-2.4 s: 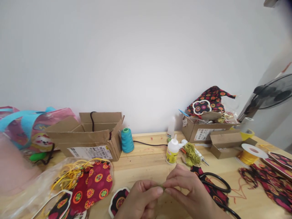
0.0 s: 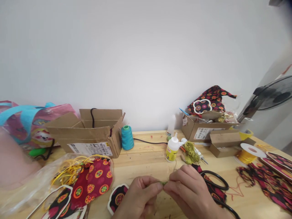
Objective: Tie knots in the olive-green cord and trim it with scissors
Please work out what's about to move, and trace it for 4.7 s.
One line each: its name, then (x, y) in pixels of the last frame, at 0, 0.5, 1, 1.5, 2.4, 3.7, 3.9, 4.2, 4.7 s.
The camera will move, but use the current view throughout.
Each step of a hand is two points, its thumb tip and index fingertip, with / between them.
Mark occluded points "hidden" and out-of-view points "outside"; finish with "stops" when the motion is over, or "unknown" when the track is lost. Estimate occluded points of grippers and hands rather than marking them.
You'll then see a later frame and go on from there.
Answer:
olive-green cord: (163, 183) (162, 183) (162, 182) (163, 185) (165, 188) (165, 188) (164, 188) (164, 189) (165, 192)
left hand: (165, 182)/(158, 190) (167, 185)/(163, 191) (167, 184)/(165, 190) (168, 188)/(165, 189) (169, 187)/(164, 191) (167, 185)/(158, 191) (167, 186)/(159, 191) (168, 189)/(160, 194) (167, 195)/(161, 198)
right hand: (169, 183)/(167, 190) (167, 181)/(170, 192) (165, 180)/(169, 189) (168, 183)/(164, 188) (172, 185)/(169, 191) (171, 184)/(169, 191) (171, 185)/(169, 192) (170, 188)/(167, 192) (174, 195)/(169, 199)

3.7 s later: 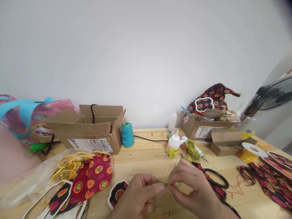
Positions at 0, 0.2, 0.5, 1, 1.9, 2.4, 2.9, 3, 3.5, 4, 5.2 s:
left hand: (168, 182)/(158, 188) (168, 183)/(160, 188) (168, 186)/(160, 191) (167, 192)/(161, 195) (169, 184)/(162, 189) (167, 187)/(163, 190) (171, 189)/(166, 188) (170, 188)/(166, 187) (168, 184)/(164, 188) (168, 186)/(166, 189) (164, 186)/(163, 191)
right hand: (172, 181)/(170, 188) (171, 183)/(169, 189) (171, 185)/(167, 190) (174, 192)/(170, 196) (170, 186)/(169, 189) (171, 184)/(169, 191) (173, 188)/(170, 194) (173, 188)/(170, 194) (172, 183)/(168, 191) (173, 184)/(168, 189) (173, 186)/(168, 187)

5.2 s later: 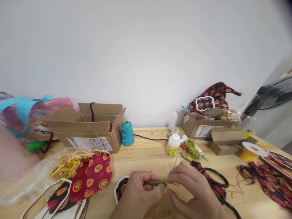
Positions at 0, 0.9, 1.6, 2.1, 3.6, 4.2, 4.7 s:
olive-green cord: (164, 182) (164, 183) (166, 181) (168, 186) (170, 192) (171, 196) (170, 195)
left hand: (164, 185)/(163, 190) (167, 186)/(164, 192) (165, 186)/(169, 193) (170, 189)/(169, 193) (170, 195)/outside unknown
right hand: (173, 185)/(168, 186) (172, 182)/(168, 188) (176, 175)/(169, 177) (174, 182)/(169, 185) (173, 189)/(167, 186) (178, 191)/(178, 197) (181, 187)/(176, 190)

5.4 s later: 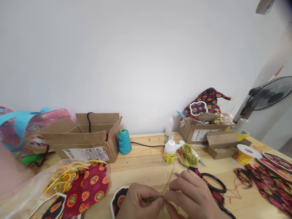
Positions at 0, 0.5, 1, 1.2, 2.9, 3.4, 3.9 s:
left hand: (164, 198)/(167, 218) (165, 197)/(165, 218) (165, 193)/(166, 205) (164, 191)/(163, 199) unknown
right hand: (168, 193)/(166, 197) (173, 194)/(168, 204) (171, 188)/(165, 198) (170, 188)/(167, 197) (166, 191)/(162, 195) (171, 187)/(171, 195) (173, 187)/(171, 196)

